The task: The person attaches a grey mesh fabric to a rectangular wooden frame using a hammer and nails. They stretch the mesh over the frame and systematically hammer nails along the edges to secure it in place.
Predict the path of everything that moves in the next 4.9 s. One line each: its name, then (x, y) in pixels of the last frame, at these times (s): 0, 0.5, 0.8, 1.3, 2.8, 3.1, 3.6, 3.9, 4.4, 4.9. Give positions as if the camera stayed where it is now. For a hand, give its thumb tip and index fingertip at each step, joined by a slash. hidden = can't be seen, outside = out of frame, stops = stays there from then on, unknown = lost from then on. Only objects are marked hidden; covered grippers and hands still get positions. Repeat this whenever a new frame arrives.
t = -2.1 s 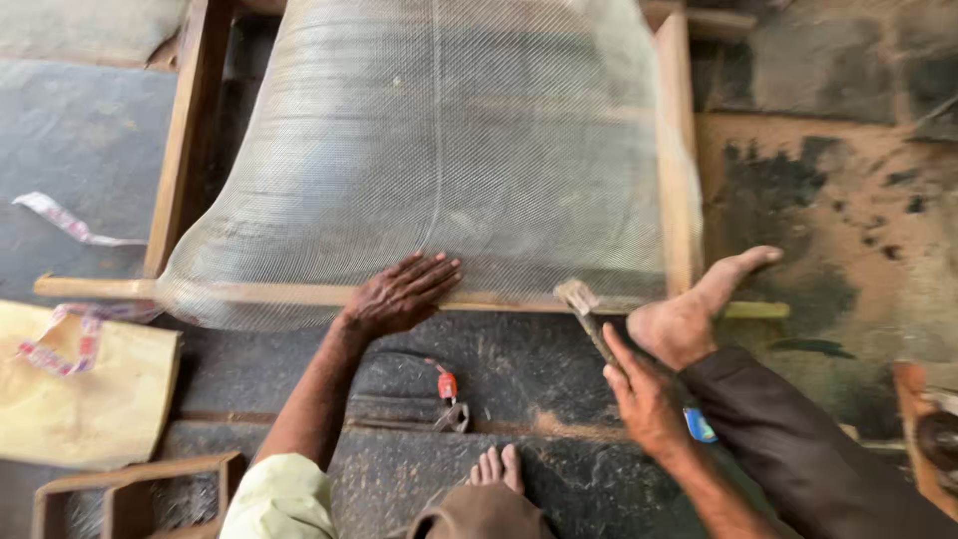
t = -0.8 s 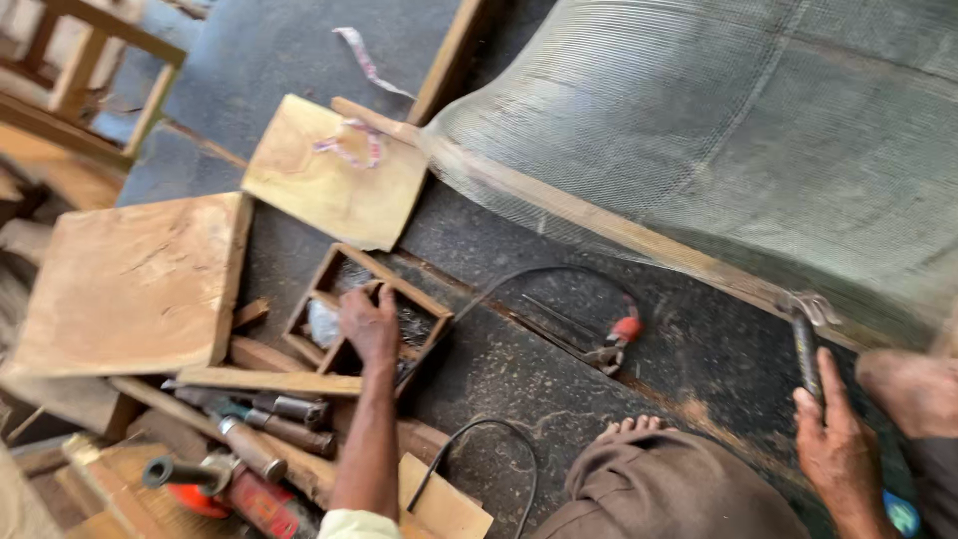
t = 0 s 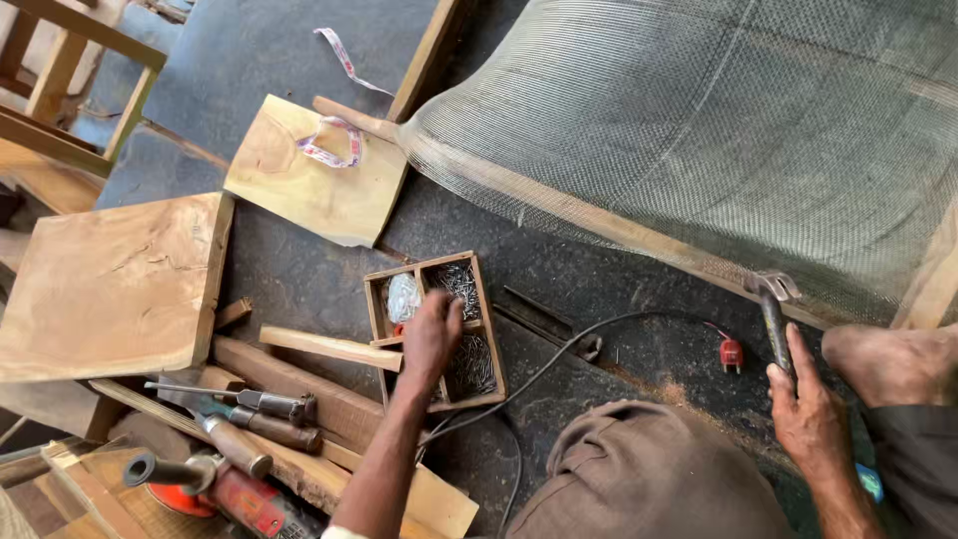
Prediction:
claw hammer: (780, 344) (771, 340) (769, 343) (758, 346) (831, 340) (804, 314) (833, 316) (839, 313) (791, 323) (833, 326)
wooden compartment box of nails: (434, 332) (429, 331) (450, 302) stops
black power cord with red plug: (569, 346) (613, 313) stops
left hand: (463, 301)/(450, 304) (440, 287)/(435, 286) (414, 282)/(405, 270) (553, 354)/(548, 357) (737, 263)/(735, 252) (735, 260)/(735, 247) (696, 245)/(729, 225) (673, 248)/(722, 237) (661, 251)/(710, 247) (664, 257)/(705, 249)
right hand: (774, 370)/(794, 328) (762, 367)/(784, 324) (760, 366)/(786, 328) (749, 373)/(771, 334) (809, 371)/(844, 330) (786, 342)/(822, 300) (804, 340)/(855, 302) (813, 340)/(862, 300) (783, 355)/(825, 320) (806, 352)/(837, 311)

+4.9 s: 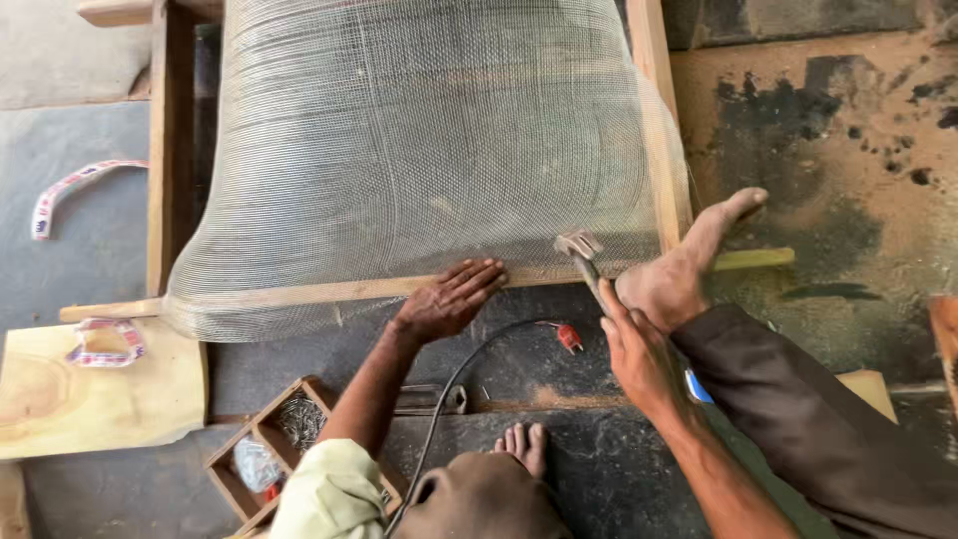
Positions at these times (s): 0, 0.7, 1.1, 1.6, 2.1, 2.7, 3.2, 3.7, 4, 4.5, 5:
claw hammer: (599, 290) (574, 295) (612, 314) (596, 326) (564, 355) (576, 359) (602, 312) (559, 281) (545, 277) (561, 273) (537, 283)
left hand: (472, 290)/(497, 266) (485, 291)/(499, 255) (322, 403)/(319, 386) (311, 409)/(300, 414) (387, 437)/(390, 445) (445, 380)/(446, 376) (490, 259)/(487, 245) (506, 253)/(500, 246) (507, 258)/(501, 247) (453, 287)/(475, 255) (440, 278)/(461, 248)
right hand: (596, 321)/(593, 280) (583, 328)/(586, 292) (612, 337)/(609, 320) (597, 351)/(591, 326) (573, 378)/(565, 350) (581, 381)/(573, 352) (604, 338)/(604, 303) (566, 315)/(566, 268) (555, 313)/(554, 269) (564, 306)/(564, 260) (555, 318)/(549, 272)

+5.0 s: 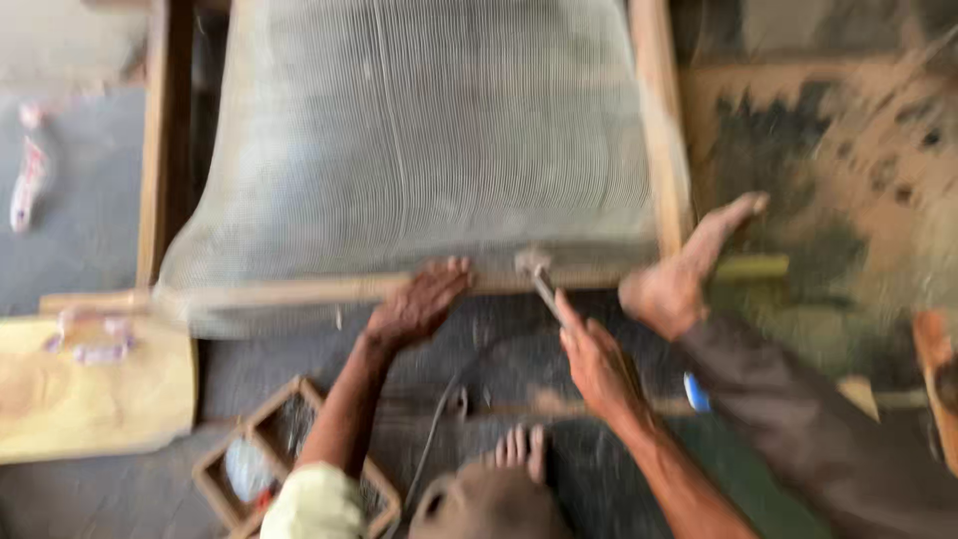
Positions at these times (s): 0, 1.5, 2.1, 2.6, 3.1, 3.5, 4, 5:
claw hammer: (554, 302) (549, 331) (546, 376) (537, 368) (550, 387) (496, 382) stops
grey mesh sheet: (427, 153) (427, 153) (427, 153) (427, 153) (427, 153) (455, 131) (416, 107) (386, 134)
left hand: (451, 290)/(474, 261) (459, 310)/(470, 275) (320, 416)/(299, 401) (330, 474)/(333, 480) (348, 458)/(375, 448) (149, 278)/(164, 266) (138, 306)/(143, 310) (302, 265)/(302, 261)
right hand: (568, 337)/(566, 291) (562, 358)/(562, 319) (556, 401)/(551, 384) (548, 384)/(536, 376) (555, 395)/(566, 386) (389, 324)/(359, 265) (377, 307)/(353, 252) (440, 307)/(421, 259)

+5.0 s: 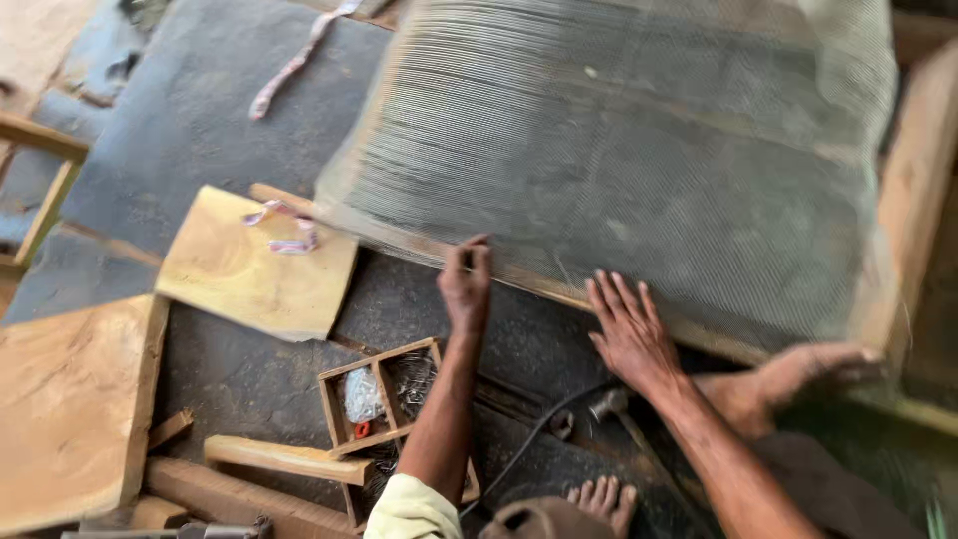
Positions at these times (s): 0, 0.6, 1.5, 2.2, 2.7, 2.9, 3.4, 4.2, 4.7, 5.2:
claw hammer: (641, 442) (641, 442) (771, 427) (759, 383) (773, 378) (715, 358) (708, 338) (705, 377) (743, 447) (676, 450)
grey mesh sheet: (614, 157) (664, 190) stops
left hand: (477, 253)/(477, 249) (603, 293)/(599, 287) (654, 322)/(652, 311) (621, 326)/(628, 286) (599, 326)/(611, 282) (601, 330)/(611, 282) (594, 335)/(613, 290) (583, 334)/(605, 286) (502, 374)/(487, 339) (432, 378)/(419, 369)
right hand: (589, 341)/(590, 287) (645, 394)/(653, 360) (748, 471)/(778, 423) (740, 437)/(762, 387) (746, 428)/(776, 376) (710, 395)/(713, 334) (734, 408)/(712, 360) (699, 426)/(716, 382) (720, 470)/(730, 428) (684, 485)/(683, 442)

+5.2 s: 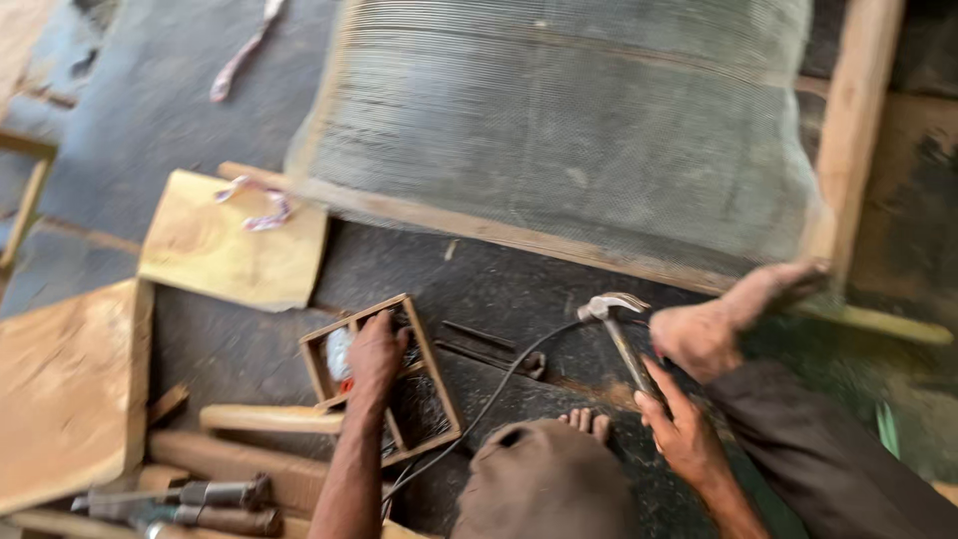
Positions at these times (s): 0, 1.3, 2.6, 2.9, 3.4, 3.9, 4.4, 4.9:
claw hammer: (632, 362) (642, 279) (637, 271) (637, 277) (623, 241) (834, 292) outside (723, 482)
left hand: (410, 327)/(397, 319) (587, 240)/(583, 227) (556, 240)/(568, 202) (557, 241)/(571, 201) (554, 242)/(565, 195) (581, 254)/(583, 207) (669, 363)/(661, 350) (741, 333)/(731, 298)
right hand: (644, 398)/(644, 362) (647, 318)/(657, 270) (649, 306)/(654, 258) (651, 327)/(649, 278) (632, 304)/(637, 253) (829, 340)/(846, 282) outside (839, 299)/outside

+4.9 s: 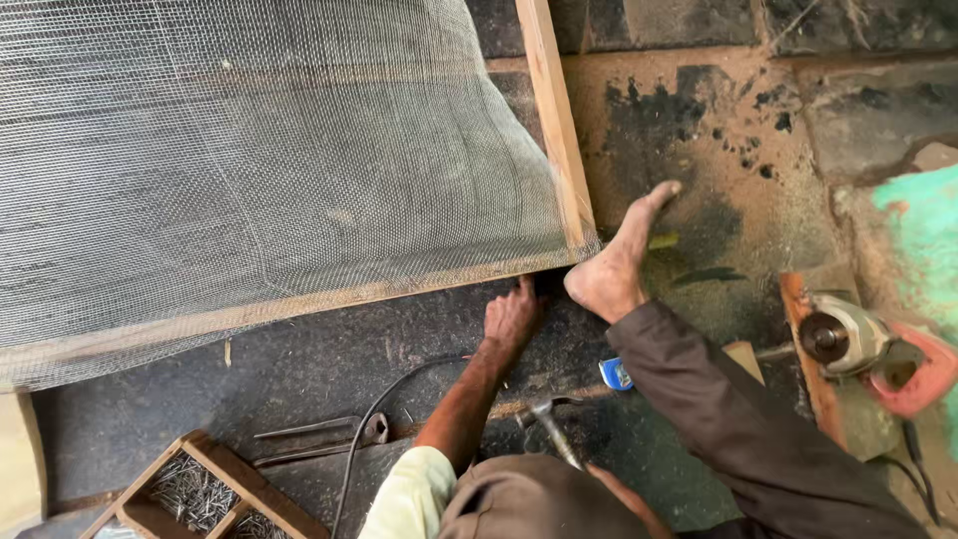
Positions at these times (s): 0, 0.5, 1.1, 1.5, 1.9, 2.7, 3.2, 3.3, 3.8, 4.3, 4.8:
claw hammer: (560, 443) (538, 436) (467, 379) (456, 351) (451, 326) (340, 298) (357, 285) (372, 279) (351, 296) (362, 285) (376, 297)
small metal nail: hidden hidden hidden hidden (275, 275) (303, 278) (292, 268) (319, 267) (318, 278) hidden hidden
left hand: (538, 300)/(520, 275) (524, 314)/(519, 314) (288, 361)/(281, 360) (287, 339)/(286, 337) (278, 272)/(273, 266) (308, 284)/(304, 281) (304, 271)/(302, 270) (316, 276)/(312, 275) (323, 279)/(319, 276) (280, 311)/(269, 268) (254, 308)/(271, 269)
right hand: (577, 254)/(664, 191) (572, 233)/(687, 191) (479, 406)/(477, 372) (464, 380)/(461, 347) (453, 348)/(449, 317) (368, 338)/(349, 291) (379, 324)/(368, 273) (391, 322)/(382, 271) (372, 334)/(356, 287) (373, 314)/(359, 267) (394, 324)/(385, 278)

